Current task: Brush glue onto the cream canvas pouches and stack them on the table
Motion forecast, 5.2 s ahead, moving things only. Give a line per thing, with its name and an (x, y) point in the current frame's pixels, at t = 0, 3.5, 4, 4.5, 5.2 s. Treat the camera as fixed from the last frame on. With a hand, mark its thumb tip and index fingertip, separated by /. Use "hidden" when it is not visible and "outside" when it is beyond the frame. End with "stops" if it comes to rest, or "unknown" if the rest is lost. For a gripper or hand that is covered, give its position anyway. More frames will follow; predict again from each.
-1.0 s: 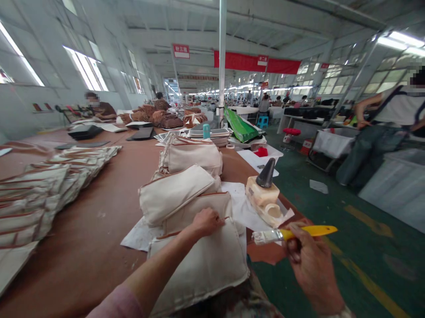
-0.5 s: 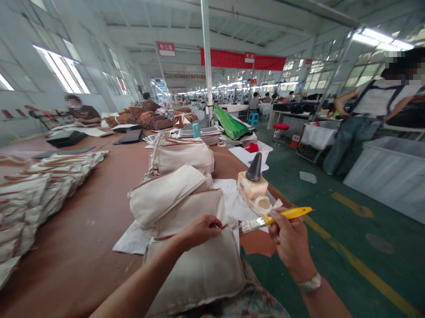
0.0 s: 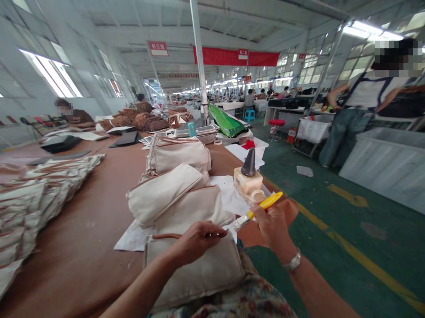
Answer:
yellow-handled glue brush: (254, 213) hidden (250, 199) (264, 202) (271, 215)
cream canvas pouch: (163, 191) (170, 190) (196, 256) (199, 271) (189, 280)
left hand: (222, 240)/(227, 242) (183, 167)/(181, 172) (210, 223)/(208, 233) (213, 234)/(213, 243) (215, 248)/(208, 254)

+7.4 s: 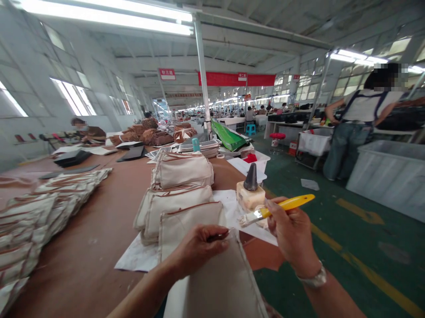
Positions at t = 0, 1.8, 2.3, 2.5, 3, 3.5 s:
yellow-handled glue brush: (276, 208) hidden hidden hidden (289, 216) (280, 223)
cream canvas pouch: (216, 283) (97, 188) (114, 196) stops
cream canvas pouch: (189, 223) (189, 223) (194, 231) (198, 233) (210, 277) (216, 306)
left hand: (231, 244)/(234, 244) (128, 155)/(127, 157) (206, 208)/(199, 204) (212, 213)/(206, 206) (215, 246)/(223, 244) (222, 259)/(228, 259)

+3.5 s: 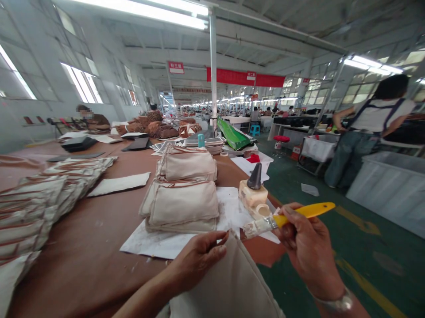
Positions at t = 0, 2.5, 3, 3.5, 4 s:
yellow-handled glue brush: (287, 218) (283, 229) (278, 227) (274, 224) (267, 208)
cream canvas pouch: (222, 287) hidden (176, 234) (192, 236) (213, 270)
right hand: (286, 207)/(284, 213) (287, 220)/(285, 226) unknown

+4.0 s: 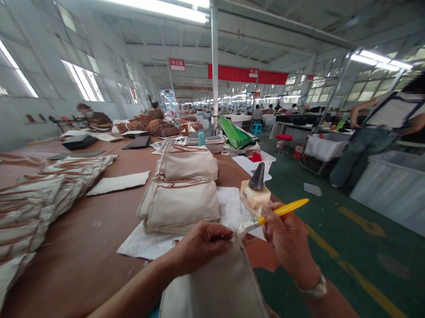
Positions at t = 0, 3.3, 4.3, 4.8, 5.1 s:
yellow-handled glue brush: (272, 214) (303, 223) (294, 215) (294, 221) (263, 222)
cream canvas pouch: (212, 284) (118, 189) stops
cream canvas pouch: (181, 203) (183, 203) (207, 220) (210, 244) (211, 254)
left hand: (235, 248)/(234, 256) (206, 185)/(203, 186) (211, 206)/(211, 211) (217, 227)/(223, 226) (217, 236)/(223, 236)
right hand: (265, 207)/(265, 216) (298, 216)/(298, 224) (289, 211)/(289, 216) (290, 213)/(287, 220) (259, 215)/(261, 222)

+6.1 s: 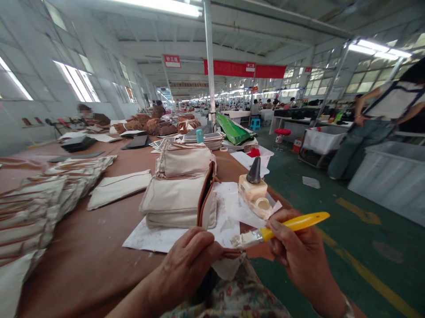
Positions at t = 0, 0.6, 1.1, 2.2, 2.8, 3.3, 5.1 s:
yellow-handled glue brush: (279, 230) (299, 238) hidden (272, 234) (246, 213) (243, 214) hidden
cream canvas pouch: (216, 256) (218, 246) (177, 246) (183, 248) (193, 271) (200, 279) (116, 188)
left hand: (215, 254)/(224, 252) (222, 241)/(226, 239) (191, 189)/(183, 216) (202, 214)/(197, 217) (206, 231)/(209, 234) (214, 243)/(214, 246) (121, 153)/(127, 153)
right hand: (274, 222)/(274, 233) (294, 223)/(294, 235) unknown

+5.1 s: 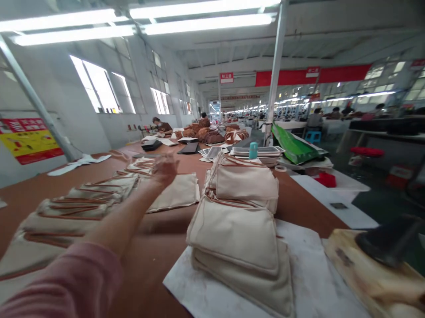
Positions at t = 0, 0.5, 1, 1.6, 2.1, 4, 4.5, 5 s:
cream canvas pouch: (234, 234) (240, 232) outside hidden hidden outside outside outside
left hand: (183, 162)/(187, 162) (262, 212)/(257, 210) (338, 312)/(325, 304) unknown

